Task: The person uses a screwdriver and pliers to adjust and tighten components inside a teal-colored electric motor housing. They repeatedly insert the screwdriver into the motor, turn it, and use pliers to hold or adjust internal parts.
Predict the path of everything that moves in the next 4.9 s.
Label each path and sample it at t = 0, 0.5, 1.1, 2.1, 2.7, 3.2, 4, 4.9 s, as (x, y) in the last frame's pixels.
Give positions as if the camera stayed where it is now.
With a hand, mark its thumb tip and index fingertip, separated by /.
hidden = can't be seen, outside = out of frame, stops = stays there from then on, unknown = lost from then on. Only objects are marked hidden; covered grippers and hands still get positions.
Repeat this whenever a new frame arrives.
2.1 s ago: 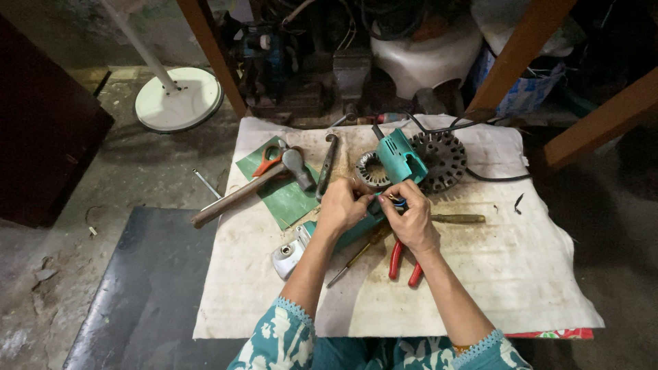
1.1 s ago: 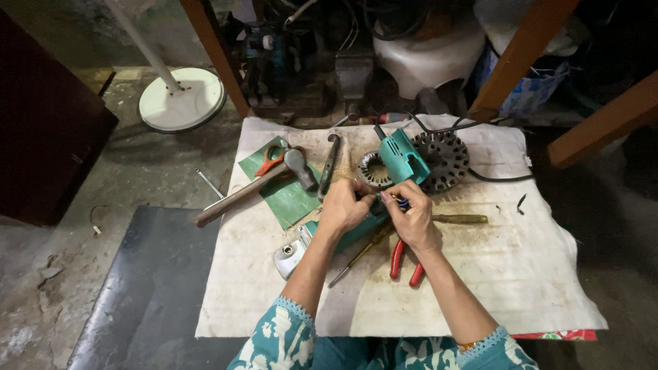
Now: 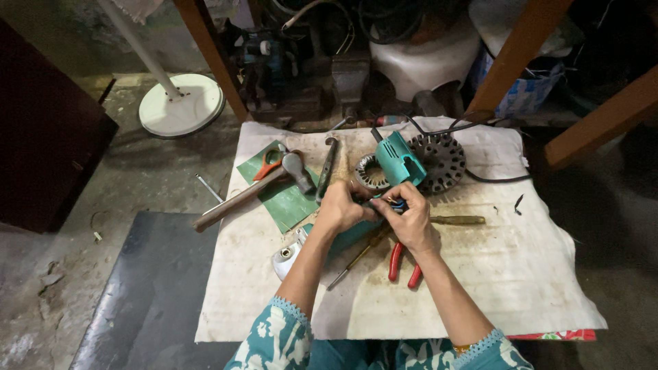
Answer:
small screwdriver with olive-yellow handle: (450, 220) (450, 220) (450, 220) (450, 220) (450, 220) (464, 213) (393, 180) (391, 180)
right hand: (375, 202)/(386, 199) (381, 198)/(384, 195) (377, 199)/(387, 197) (378, 198)/(387, 199) (437, 210)/(449, 201) (457, 214)/(466, 203) (396, 173)/(402, 148) (397, 173)/(396, 152)

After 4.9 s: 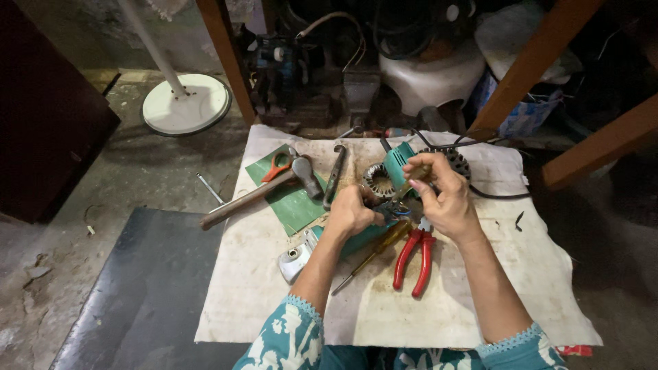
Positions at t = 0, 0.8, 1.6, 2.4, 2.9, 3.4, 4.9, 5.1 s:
right hand: (413, 180)/(413, 160) (415, 183)/(413, 166) (397, 180)/(404, 160) (398, 176)/(420, 168) (402, 170)/(415, 157) (390, 182)/(408, 171) (413, 186)/(421, 166) (415, 188)/(419, 164)

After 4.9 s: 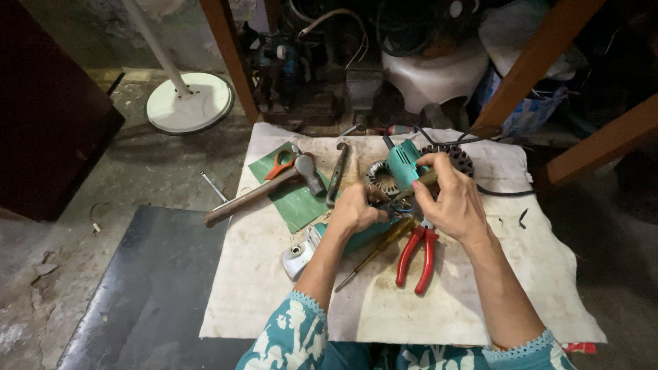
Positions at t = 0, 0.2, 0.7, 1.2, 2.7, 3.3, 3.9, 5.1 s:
right hand: (415, 183)/(423, 162) (417, 185)/(422, 161) (430, 191)/(428, 177) (431, 190)/(429, 179) (404, 177)/(418, 170) (403, 174)/(405, 162) (402, 172)/(418, 169) (410, 179)/(418, 169)

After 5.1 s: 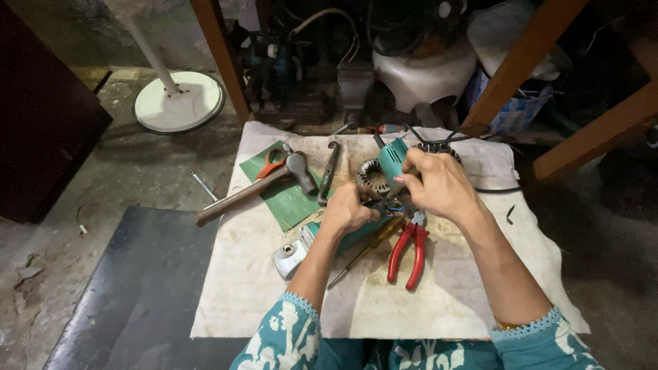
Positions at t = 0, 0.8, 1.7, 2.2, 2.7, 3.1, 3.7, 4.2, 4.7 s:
right hand: (400, 177)/(407, 167) (391, 180)/(389, 166) (403, 169)/(420, 172) (395, 181)/(392, 173) (406, 183)/(402, 173) (406, 188)/(401, 178) (400, 192)/(401, 183) (402, 181)/(398, 171) (403, 176)/(399, 170)

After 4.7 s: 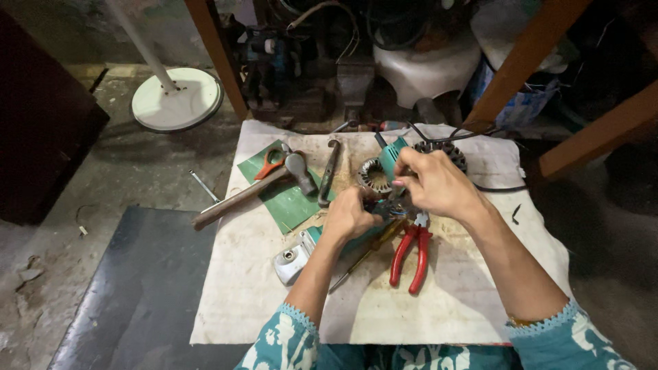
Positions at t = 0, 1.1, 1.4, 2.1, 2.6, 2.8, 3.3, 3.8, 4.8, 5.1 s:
small screwdriver with olive-yellow handle: (399, 189) (392, 190) (393, 192) (394, 188) (382, 189) (401, 179) (403, 176) (402, 182) (392, 177) (394, 179)
left hand: (379, 219)/(376, 197) (379, 223)/(376, 201) (379, 222)/(375, 201) (381, 223)/(373, 203) (383, 222)/(376, 201) (382, 223)/(374, 200) (382, 221)/(376, 200) (392, 215)/(383, 193) (385, 205)/(387, 196) (386, 206)/(387, 197)
right hand: (405, 177)/(401, 171) (389, 182)/(392, 170) (390, 184)/(394, 171) (386, 172)/(400, 166) (380, 186)/(378, 180) (389, 170)/(385, 167) (389, 163)/(391, 164) (397, 161)/(402, 160) (383, 136)/(397, 162) (396, 125)/(403, 158)

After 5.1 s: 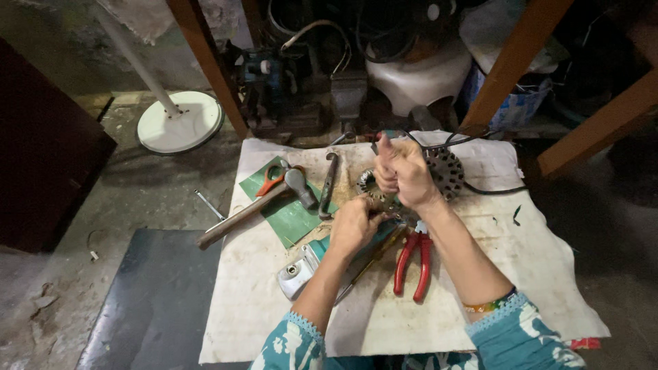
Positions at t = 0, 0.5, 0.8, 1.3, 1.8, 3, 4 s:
small screwdriver with olive-yellow handle: (392, 191) (399, 188) (393, 196) (391, 194) (392, 192) (412, 196) (401, 197)
left hand: (387, 218)/(387, 208) (385, 218)/(385, 208) (382, 217)/(377, 207) (387, 218)/(386, 207) (387, 217)/(385, 207) (396, 242)/(372, 202) (384, 230)/(372, 214)
right hand: (391, 139)/(400, 171) (422, 137)/(406, 169) (373, 158)/(377, 176) (382, 150)/(377, 170) (405, 140)/(393, 158) (404, 142)/(396, 162) (416, 145)/(402, 178)

